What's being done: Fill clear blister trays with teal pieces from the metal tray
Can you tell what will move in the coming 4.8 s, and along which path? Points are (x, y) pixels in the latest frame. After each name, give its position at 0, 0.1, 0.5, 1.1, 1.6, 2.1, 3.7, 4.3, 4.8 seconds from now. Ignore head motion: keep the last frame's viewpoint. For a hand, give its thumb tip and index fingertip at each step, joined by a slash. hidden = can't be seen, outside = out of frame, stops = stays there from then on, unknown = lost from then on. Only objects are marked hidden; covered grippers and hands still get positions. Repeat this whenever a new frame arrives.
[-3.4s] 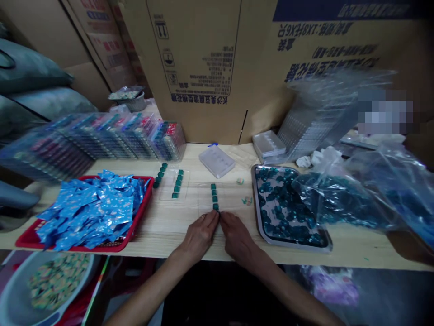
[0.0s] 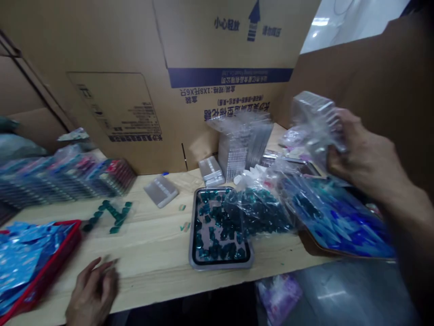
thick bundle of clear blister trays: (316, 125) (249, 141) (203, 172) (210, 189) stops
small flat stack of clear blister trays: (161, 191) (161, 191) (161, 191) (154, 193) (139, 213) (142, 217) (156, 204) (112, 220) (140, 193)
single clear blister tray: hidden hidden hidden hidden hidden hidden (124, 221) (87, 217) (87, 217)
right hand: (321, 155)/(322, 117) (275, 168)/(261, 132) (191, 180)/(183, 167) (151, 203)/(154, 184) (141, 232)/(140, 206) (143, 217)/(152, 201) (167, 202)/(172, 195) (138, 222)/(145, 213) (151, 197)/(161, 180)

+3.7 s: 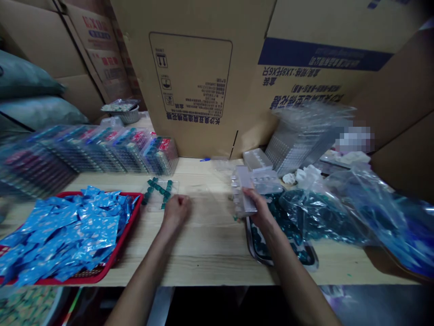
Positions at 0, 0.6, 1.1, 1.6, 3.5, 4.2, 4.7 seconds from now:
small flat stack of clear blister trays: (245, 190) (224, 202) (222, 175) (203, 167) stops
single clear blister tray: (200, 201) (196, 194) (196, 194) (196, 194) (196, 194) (196, 194) (231, 210)
single clear blister tray: hidden hidden (207, 207) (208, 235) (203, 222) (195, 218) (185, 227)
left hand: (193, 196)/(190, 199) (225, 204)/(219, 203) (194, 207)/(192, 207) (189, 233)/(190, 236) (192, 221)/(194, 212) (200, 234)/(201, 214) (219, 228)/(217, 217)
right hand: (243, 189)/(239, 181) (223, 206)/(220, 196) (218, 180)/(221, 164) (215, 190)/(209, 184) (248, 197)/(243, 188) (280, 215)/(272, 210) (241, 206)/(240, 196)

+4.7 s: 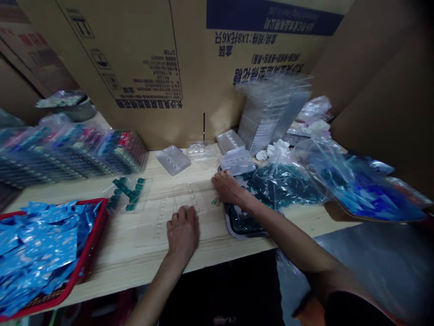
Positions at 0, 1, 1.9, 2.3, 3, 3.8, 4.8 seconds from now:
single clear blister tray: (195, 199) (185, 201) (192, 204) stops
small teal piece: hidden hidden (239, 191) (240, 192) (228, 194) (212, 201) (203, 219)
left hand: (195, 218)/(194, 208) (184, 230)/(194, 212) (238, 191)/(239, 188) (242, 196)/(242, 188) (225, 189)/(225, 186) (213, 201)/(208, 196) (204, 218)/(205, 221)
right hand: (217, 191)/(215, 182) (212, 188)/(209, 184) (245, 198)/(239, 187) (243, 196)/(237, 190) (231, 200)/(229, 205) (215, 202)/(213, 201) (208, 222)/(208, 222)

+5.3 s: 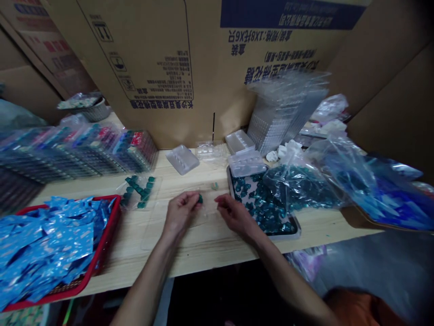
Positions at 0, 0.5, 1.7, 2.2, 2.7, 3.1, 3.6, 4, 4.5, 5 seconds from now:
small teal piece: hidden hidden (225, 196) (219, 200) (219, 203) (217, 203) (214, 211) (217, 212) (188, 205) (191, 199)
left hand: (201, 195)/(200, 194) (200, 188)/(204, 189) (226, 198)/(223, 191) (218, 202)/(220, 194) (218, 203)/(220, 196) (217, 199)/(217, 197) (213, 211)/(212, 205) (217, 211)/(215, 206) (189, 202)/(190, 200) (200, 200)/(202, 196)
right hand: (220, 208)/(217, 204) (253, 198)/(247, 198) (228, 200)/(224, 198) (223, 204)/(218, 202) (223, 203)/(217, 203) (222, 203)/(220, 203) (225, 201)/(226, 205) (216, 208)/(221, 210) (308, 230)/(314, 247) (308, 216)/(300, 214)

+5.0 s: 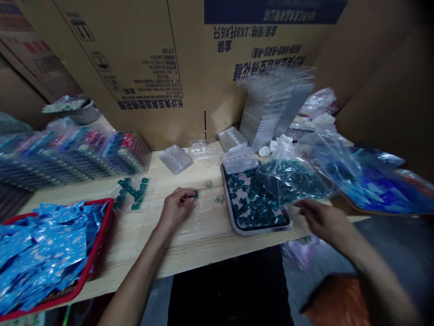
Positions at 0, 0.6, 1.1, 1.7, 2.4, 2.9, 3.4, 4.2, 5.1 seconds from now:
small teal piece: (184, 198) (195, 200) stops
small teal piece: hidden hidden (215, 200) (204, 201) hidden hidden hidden (198, 205) (198, 205)
small teal piece: hidden hidden hidden hidden hidden (218, 201) (208, 205) (191, 208) (186, 212)
left hand: (193, 198)/(196, 195) (193, 204)/(198, 201) (217, 199)/(215, 194) (204, 202)/(201, 198) (195, 205)/(199, 204) (212, 204)/(210, 196) (211, 209)/(209, 197) (192, 210)/(189, 203) (190, 212)/(194, 207)
right hand: (298, 208)/(291, 207) (251, 185)/(249, 180) (219, 207)/(215, 203) (217, 208)/(203, 205) (246, 203)/(245, 201) (223, 206)/(223, 204) (214, 208)/(211, 206) (232, 202)/(228, 200) (235, 207)/(232, 205)

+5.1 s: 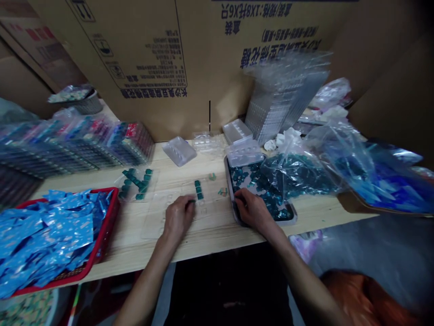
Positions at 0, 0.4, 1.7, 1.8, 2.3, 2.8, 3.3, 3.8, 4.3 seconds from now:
small teal piece: (189, 203) (203, 203) (204, 204) (203, 204) (203, 204) (203, 204) (203, 204) (203, 204) hidden
small teal piece: hidden hidden (220, 207) (215, 203) (208, 201) (202, 206) (190, 200) hidden hidden
left hand: (193, 203)/(197, 199) (201, 205)/(206, 203) (204, 209)/(209, 201) (205, 206)/(205, 196) (213, 203)/(209, 195) (202, 207)/(199, 200) (192, 203)/(193, 198) (206, 212)/(210, 209) (197, 217)/(204, 207)
right hand: (238, 200)/(235, 197) (237, 207)/(234, 205) (221, 207)/(215, 204) (217, 206)/(210, 199) (215, 205)/(212, 204) (206, 212)/(198, 205) (232, 201)/(221, 197) (251, 203)/(241, 200) (213, 224)/(198, 210)

